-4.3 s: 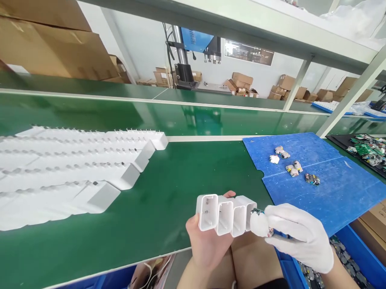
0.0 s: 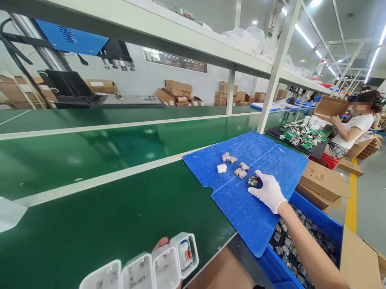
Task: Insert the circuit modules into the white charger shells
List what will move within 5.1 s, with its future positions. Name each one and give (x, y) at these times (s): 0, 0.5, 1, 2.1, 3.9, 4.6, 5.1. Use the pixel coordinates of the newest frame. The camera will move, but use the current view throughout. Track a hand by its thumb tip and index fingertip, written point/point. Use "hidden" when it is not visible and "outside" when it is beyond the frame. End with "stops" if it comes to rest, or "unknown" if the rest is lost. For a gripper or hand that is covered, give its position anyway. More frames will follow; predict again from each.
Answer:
bunch of four white charger shells: hidden hidden (149, 273) (149, 282) (150, 273) (145, 274) (143, 271)
white-padded circuit module: hidden hidden (190, 249) hidden (184, 255) hidden hidden
black circuit module: (254, 182) (252, 185) (233, 208) outside outside outside outside
right hand: (251, 186)/(255, 170) (255, 194)/(247, 179) (236, 213)/(237, 196) (201, 282)/(187, 288) unknown

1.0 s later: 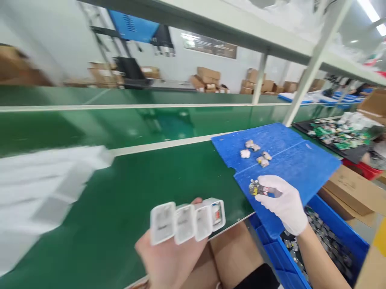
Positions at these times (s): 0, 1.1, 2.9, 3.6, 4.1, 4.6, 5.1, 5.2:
black circuit module: (258, 189) (214, 230) (205, 223) (209, 219) (201, 218) (203, 227) (201, 224) (201, 223)
left hand: (165, 220)/(176, 218) (159, 233)/(198, 204) (159, 222)/(193, 204) (160, 219)/(184, 208) (158, 219)/(187, 206) (153, 233)/(189, 209) (154, 231)/(178, 219) (151, 231)/(171, 224)
right hand: (257, 195)/(259, 181) (225, 240)/(216, 240) unknown

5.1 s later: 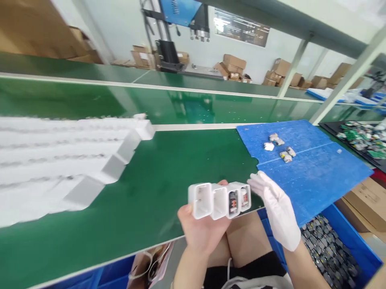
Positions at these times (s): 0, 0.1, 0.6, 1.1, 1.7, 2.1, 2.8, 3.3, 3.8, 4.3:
gray-padded circuit module: (291, 152) (291, 152) (302, 157) (311, 162) (307, 171) (238, 208) (230, 208) (230, 213) (231, 213) (229, 210)
left hand: (196, 198)/(213, 193) (193, 197)/(208, 196) (198, 195)/(204, 203) (197, 193)/(207, 201) (197, 195)/(212, 198) (201, 199)/(227, 186) (200, 204)/(228, 187) stops
right hand: (263, 189)/(259, 173) (286, 177)/(284, 165) (289, 150)/(290, 146) (308, 167)/(311, 155) (304, 177)/(308, 166) (248, 221)/(250, 206) (241, 214)/(228, 210) (244, 221)/(231, 214) (244, 215)/(235, 209) (243, 212)/(230, 211)

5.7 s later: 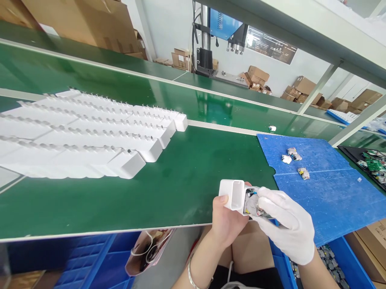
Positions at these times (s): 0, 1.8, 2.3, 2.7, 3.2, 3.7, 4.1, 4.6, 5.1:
gray-padded circuit module: (253, 203) hidden (237, 199) (245, 199) (244, 200) (244, 200) (244, 200) (242, 206) (242, 195)
white-padded circuit module: (273, 128) (278, 127) (273, 151) (270, 187) (247, 205) (241, 195) (232, 193) stops
right hand: (262, 210)/(255, 206) (274, 130)/(278, 135) (271, 160)/(267, 150) (269, 198)/(270, 185) (253, 225)/(247, 201) (251, 195)/(241, 190) (239, 191)/(228, 176) (234, 206)/(216, 195) (226, 175)/(220, 185)

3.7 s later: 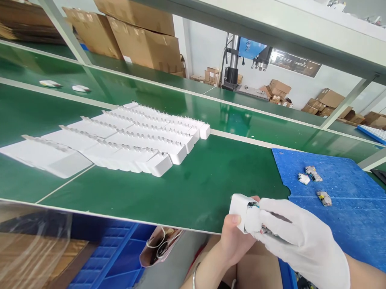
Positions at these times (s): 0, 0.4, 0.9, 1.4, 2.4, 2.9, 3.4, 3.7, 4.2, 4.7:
bunch of four white charger shells: (247, 214) (255, 213) (255, 215) (254, 211) (244, 207) (242, 203) (247, 207) (240, 206) (237, 207) (236, 208)
white-padded circuit module: hidden (277, 220) (276, 220) (276, 218) (259, 218) hidden hidden hidden hidden hidden
black circuit module: (267, 222) (267, 220) (265, 222) (265, 216) (250, 210) hidden hidden hidden hidden hidden
gray-padded circuit module: (255, 216) (255, 216) (252, 223) (253, 211) (237, 205) (243, 207) (249, 208) hidden hidden hidden
white-padded circuit module: (255, 219) (245, 212) (243, 209) (245, 207) (246, 200) (247, 197) (246, 200) (242, 199) (242, 207) (243, 208)
left hand: (243, 217)/(260, 206) (236, 205)/(254, 200) (236, 204)/(253, 190) (237, 202)/(252, 197) (236, 200)/(249, 200) (234, 200)/(248, 200) (235, 199)/(248, 200) (232, 202)/(242, 203) (232, 199)/(242, 201) (233, 199)/(243, 202)
right hand: (263, 214)/(253, 206) (251, 207)/(242, 188) (244, 222)/(228, 206) (240, 188)/(232, 196) (246, 211)/(236, 203) (239, 232)/(233, 228) (254, 199)/(245, 188) (239, 235)/(229, 217) (239, 232)/(234, 229) (238, 231)/(233, 229)

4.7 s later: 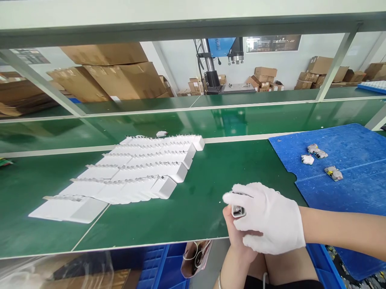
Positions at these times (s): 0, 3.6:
bunch of four white charger shells: (242, 207) (267, 200)
white-padded circuit module: (238, 210) (251, 196)
left hand: (237, 199)/(248, 200) (250, 191)/(260, 198)
right hand: (247, 229)/(242, 228) (288, 204)/(261, 192)

